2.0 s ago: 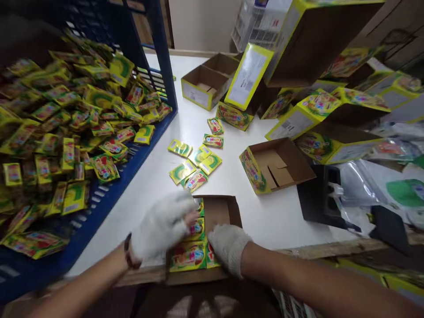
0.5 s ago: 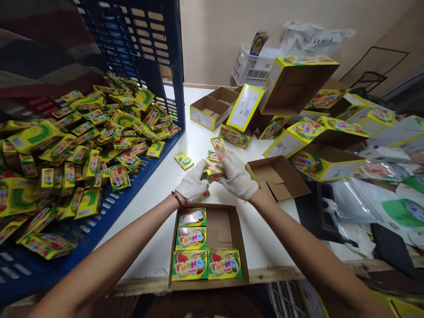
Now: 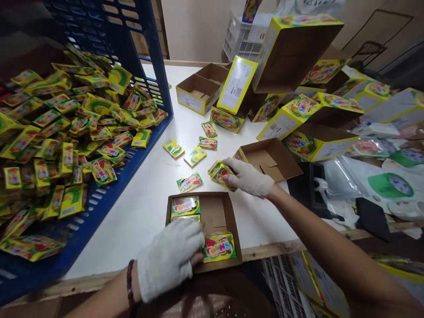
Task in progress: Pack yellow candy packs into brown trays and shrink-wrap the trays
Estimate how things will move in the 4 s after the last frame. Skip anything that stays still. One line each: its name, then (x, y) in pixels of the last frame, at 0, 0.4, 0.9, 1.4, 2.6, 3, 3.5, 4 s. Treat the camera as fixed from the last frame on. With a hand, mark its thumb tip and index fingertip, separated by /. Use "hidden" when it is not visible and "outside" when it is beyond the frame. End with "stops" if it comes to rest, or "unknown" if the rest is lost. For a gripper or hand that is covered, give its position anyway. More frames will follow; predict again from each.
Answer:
yellow candy pack: (221, 173) (214, 224) stops
yellow candy pack: (189, 182) (189, 182) (189, 182) (194, 187) (207, 206) (217, 205) hidden hidden
left hand: (198, 248)/(200, 246) (195, 267)/(197, 255) (185, 189)/(181, 192) (188, 181)/(183, 175) (197, 230)/(195, 223) (216, 224)/(215, 207) (228, 233)/(223, 209) (227, 226)/(218, 217)
right hand: (224, 179)/(219, 169) (219, 227)/(216, 223) (222, 232)/(210, 220) (209, 193)/(213, 203) (215, 205)/(214, 203) (221, 195)/(218, 194) (229, 199)/(224, 199) (207, 164)/(201, 164)

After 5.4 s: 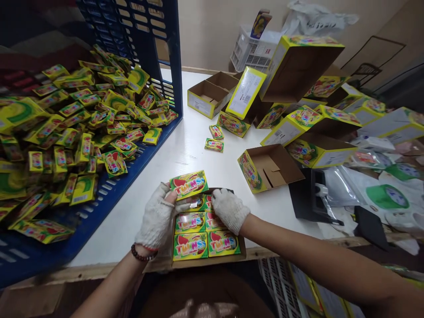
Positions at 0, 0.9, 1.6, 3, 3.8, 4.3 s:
yellow candy pack: hidden (103, 167) (189, 191) (183, 203) (187, 202) (187, 202)
yellow candy pack: hidden hidden hidden (93, 195) (199, 270) (167, 241)
right hand: (219, 205)/(216, 202) (203, 219)/(201, 222) (202, 199)/(199, 188) (196, 208)/(193, 213) (199, 211)/(196, 217) (204, 204)/(197, 202)

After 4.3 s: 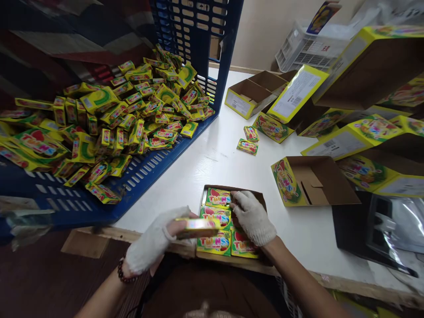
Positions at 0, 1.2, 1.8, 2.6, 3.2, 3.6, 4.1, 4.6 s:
yellow candy pack: (197, 227) (242, 248) stops
yellow candy pack: hidden hidden (174, 141) (240, 202) (250, 202) (247, 203) (243, 204) (243, 204)
yellow candy pack: (247, 147) (247, 147) (247, 147) (247, 147) (247, 147) (247, 147) (252, 127) (228, 135)
yellow candy pack: (251, 133) (251, 133) (251, 133) (251, 133) (251, 133) (251, 133) (255, 126) (228, 144)
left hand: (188, 220)/(197, 219) (202, 187)/(203, 185) (174, 147)/(172, 137) (226, 206)/(228, 209) (259, 247)/(261, 209) (262, 247)/(255, 224) (234, 149)/(231, 151) (237, 135)/(232, 134)
right hand: (232, 202)/(226, 198) (239, 222)/(239, 220) (242, 221)/(237, 221) (250, 201)/(248, 199) (257, 192)/(253, 197) (251, 171)/(249, 175) (249, 134)/(258, 129) (226, 149)/(233, 128)

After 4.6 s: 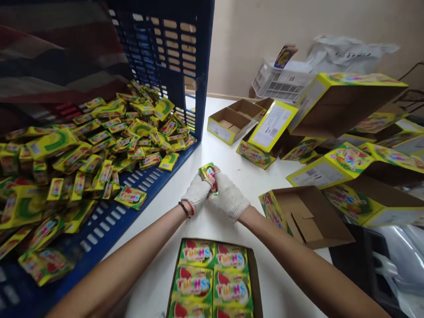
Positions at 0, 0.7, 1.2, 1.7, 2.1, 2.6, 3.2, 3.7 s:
yellow candy pack: (209, 176) outside outside stops
yellow candy pack: (131, 197) (131, 197) (132, 202) (168, 251) (145, 285) (145, 285) (151, 260) hidden
yellow candy pack: hidden hidden hidden hidden (82, 180) (158, 242) (189, 293) (187, 298)
left hand: (218, 176)/(214, 172) outside/(177, 316) (130, 210)/(138, 194) (168, 252)/(167, 228) (100, 184)/(91, 171) (144, 247)/(153, 231) (151, 276)/(136, 244) (111, 227)/(100, 214)
right hand: (209, 189)/(215, 164) outside/(196, 309) outside (183, 241)/(182, 222) (171, 260)/(170, 242) (169, 253)/(169, 231) (193, 283)/(192, 278) (192, 285)/(187, 277)

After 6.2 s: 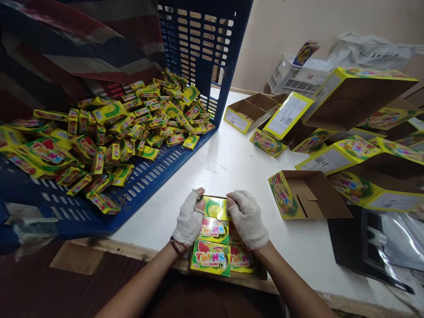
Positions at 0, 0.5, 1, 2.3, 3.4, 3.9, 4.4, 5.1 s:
yellow candy pack: (148, 153) (148, 153) (148, 153) (147, 148) (239, 265) (236, 265) (242, 266) (242, 266)
yellow candy pack: hidden hidden hidden hidden hidden (119, 177) (152, 181) (240, 234)
left hand: (203, 200)/(204, 191) (195, 196)/(200, 187) unknown
right hand: (227, 201)/(223, 197) (232, 211)/(224, 205) (222, 211)/(211, 204) unknown

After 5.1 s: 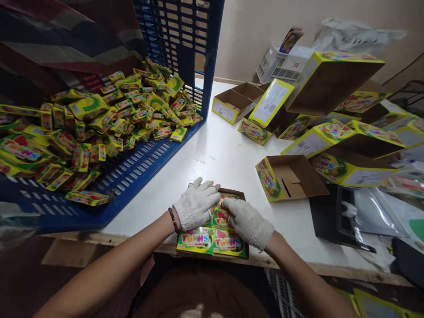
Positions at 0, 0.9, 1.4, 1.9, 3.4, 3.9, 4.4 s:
yellow candy pack: hidden (165, 169) (234, 198) (224, 199) (228, 201) stops
yellow candy pack: hidden hidden hidden hidden (108, 158) (186, 178) hidden
left hand: (218, 206)/(223, 201) (155, 168)/(153, 163) (209, 188)/(219, 174) (214, 203)/(219, 187) (124, 164)/(119, 161) (175, 180)/(173, 172) (161, 160)/(158, 152)
right hand: (229, 214)/(225, 215) (224, 192)/(220, 190) (242, 192)/(242, 190) (229, 212)/(228, 195) (223, 233)/(220, 237) (225, 229)/(219, 228) (231, 209)/(228, 209)

